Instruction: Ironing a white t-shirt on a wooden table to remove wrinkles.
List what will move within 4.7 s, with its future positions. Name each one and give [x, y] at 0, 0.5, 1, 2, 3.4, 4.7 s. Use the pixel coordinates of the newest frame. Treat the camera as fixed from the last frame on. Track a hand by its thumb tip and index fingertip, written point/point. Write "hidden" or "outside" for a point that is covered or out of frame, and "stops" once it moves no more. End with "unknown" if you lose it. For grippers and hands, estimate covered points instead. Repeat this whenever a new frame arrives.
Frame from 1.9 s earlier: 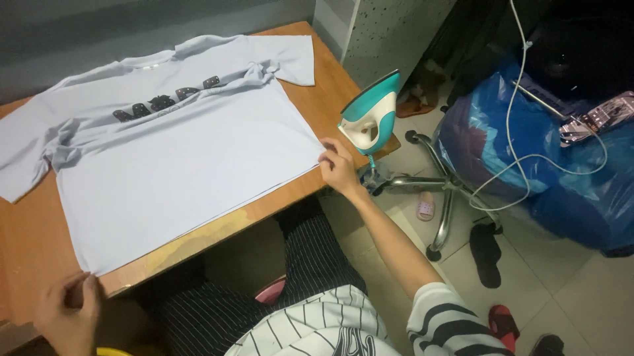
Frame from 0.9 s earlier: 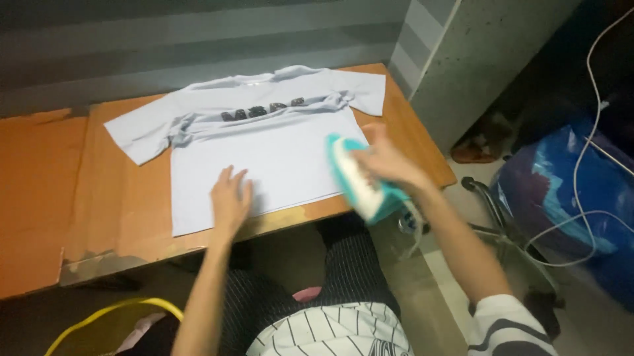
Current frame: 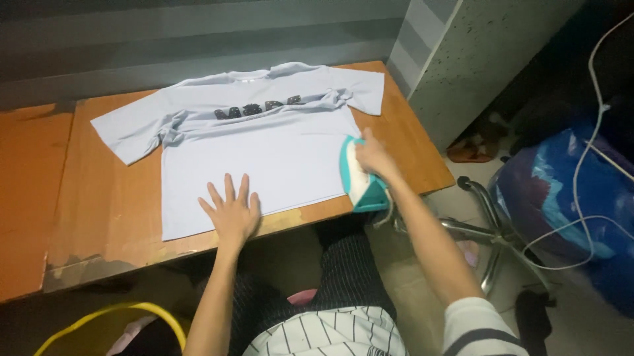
teal and white iron: [362, 175] [311, 180] [344, 153] [235, 192] [214, 207] [298, 188]
left hand: [254, 197]/[245, 179] [254, 196]/[246, 179] [254, 195]/[245, 178] [198, 242]/[176, 229] [196, 255]/[184, 242] [200, 255]/[180, 239]
right hand: [359, 143]/[361, 139] [292, 155]/[295, 146] [340, 122]/[343, 117] [203, 187]/[208, 174] [184, 218]/[194, 195] [276, 198]/[287, 175]

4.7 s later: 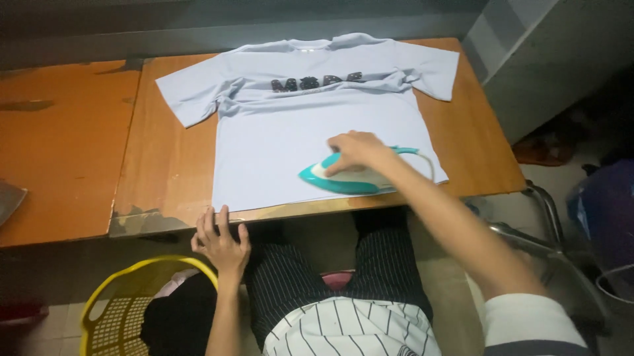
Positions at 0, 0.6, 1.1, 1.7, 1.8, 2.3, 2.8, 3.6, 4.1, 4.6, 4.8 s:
white printed t-shirt: [319, 121] [319, 121] [319, 121] [321, 127] [321, 127] [354, 180] [364, 204] [391, 215] [328, 216] [300, 161] [296, 195]
teal and white iron: [349, 174] [437, 174] [500, 139] [519, 157] [521, 160] [540, 155] stops
left hand: [242, 226]/[226, 208] [242, 225]/[225, 208] [240, 226]/[222, 209] [252, 213]/[251, 209] [254, 216]/[255, 212] [356, 332]/[357, 321] [365, 325]/[369, 318] [228, 157]/[228, 144] outside outside [188, 67]/[171, 74]
right hand: [323, 180]/[336, 158] [406, 163]/[429, 151] [511, 115]/[515, 133] [537, 157]/[527, 162] [536, 162]/[540, 161] [324, 166]/[323, 159] [207, 200]/[224, 199] [505, 220]/[516, 221] outside outside [357, 52]/[364, 52]

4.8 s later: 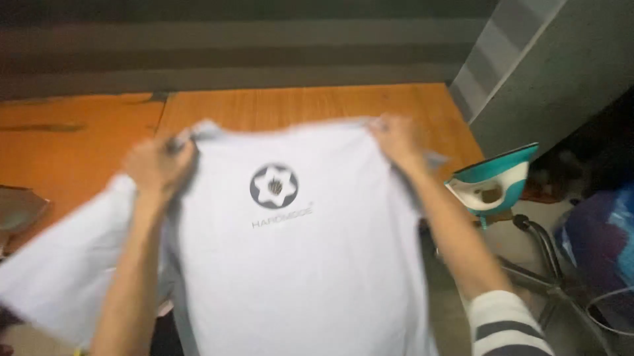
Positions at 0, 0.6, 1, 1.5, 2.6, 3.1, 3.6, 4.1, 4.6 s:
white printed t-shirt: [297, 262] [302, 261] [313, 268] [301, 277] stops
teal and white iron: [492, 181] [492, 181] [492, 181] [492, 181] [536, 252] [380, 272] [310, 211] [321, 206] [388, 197]
left hand: [191, 142]/[173, 149] [246, 175]/[237, 169] [313, 178]/[313, 162] [313, 176]/[310, 159] unknown
right hand: [368, 128]/[376, 127] [385, 160]/[385, 158] [408, 182]/[407, 168] [388, 179]/[393, 165] [541, 267]/[555, 259] [374, 252]/[387, 225] [294, 186]/[303, 172] [306, 178]/[315, 167] [377, 171]/[385, 163]

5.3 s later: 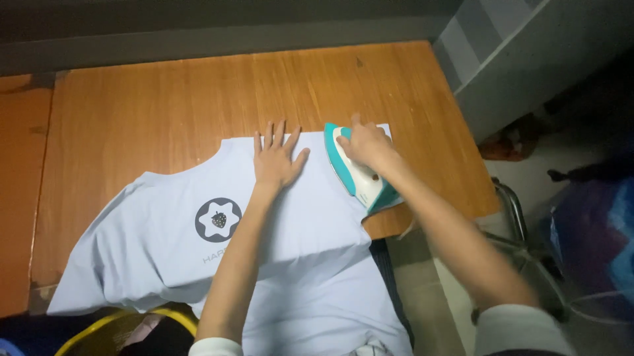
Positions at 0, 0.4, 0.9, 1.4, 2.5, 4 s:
teal and white iron: [359, 170] [378, 171] [395, 166] [409, 162] [479, 175] [483, 171]
left hand: [309, 150]/[300, 129] [307, 150]/[297, 129] [301, 151]/[293, 128] [302, 150]/[293, 128] [305, 156]/[295, 132] [214, 189]/[185, 156]
right hand: [341, 139]/[358, 122] [361, 138]/[379, 124] [370, 138]/[393, 141] [391, 130]/[413, 122] [491, 192]/[510, 185] [346, 139]/[355, 117]

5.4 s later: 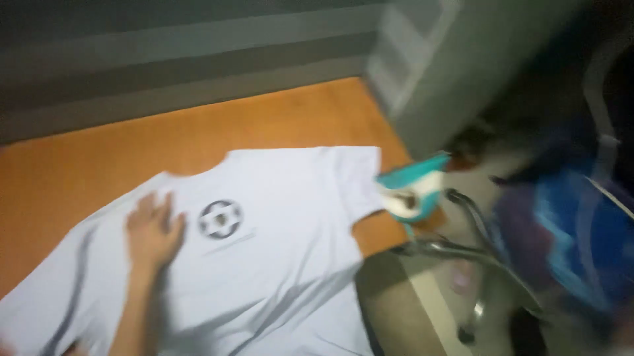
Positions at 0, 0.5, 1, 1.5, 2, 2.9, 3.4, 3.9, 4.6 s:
teal and white iron: [412, 190] [412, 190] [412, 190] [372, 178] [229, 215] [225, 227] [226, 241] [242, 221] [258, 215]
left hand: [184, 214]/[172, 195] [175, 217]/[163, 197] [171, 223]/[159, 200] [160, 236]/[144, 212] [144, 237]/[137, 211] [149, 207]/[156, 186] [159, 212]/[154, 189] [159, 213]/[154, 189] [186, 217]/[187, 191]

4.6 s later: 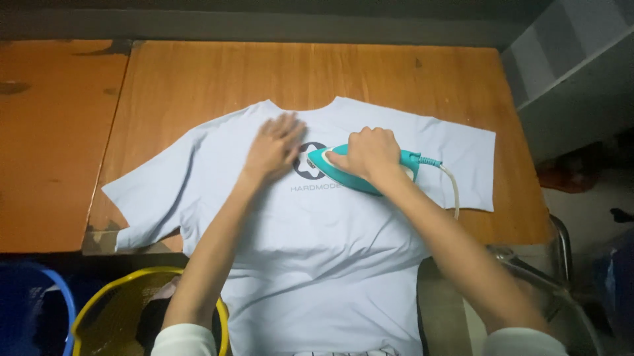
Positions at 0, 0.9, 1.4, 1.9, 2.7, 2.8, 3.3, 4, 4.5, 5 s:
teal and white iron: [362, 168] [341, 224] [389, 226] [415, 216] [402, 226] [402, 221] [408, 220] [514, 281] [446, 239] [466, 249]
left hand: [300, 148]/[307, 123] [316, 158]/[320, 136] [316, 161]/[321, 140] [303, 233]/[297, 199] [372, 191]/[375, 173] [374, 185]/[379, 163] [369, 178]/[377, 158] [364, 194]/[368, 171] [394, 238]/[391, 210] [371, 256]/[360, 222]
right hand: [326, 154]/[360, 152] [307, 234]/[336, 211] [355, 230]/[386, 214] [381, 200]/[416, 203] [372, 228]/[400, 210] [374, 224]/[401, 207] [379, 218]/[404, 204] [496, 256]/[526, 263] [443, 217]/[460, 219] [464, 232]/[483, 234]

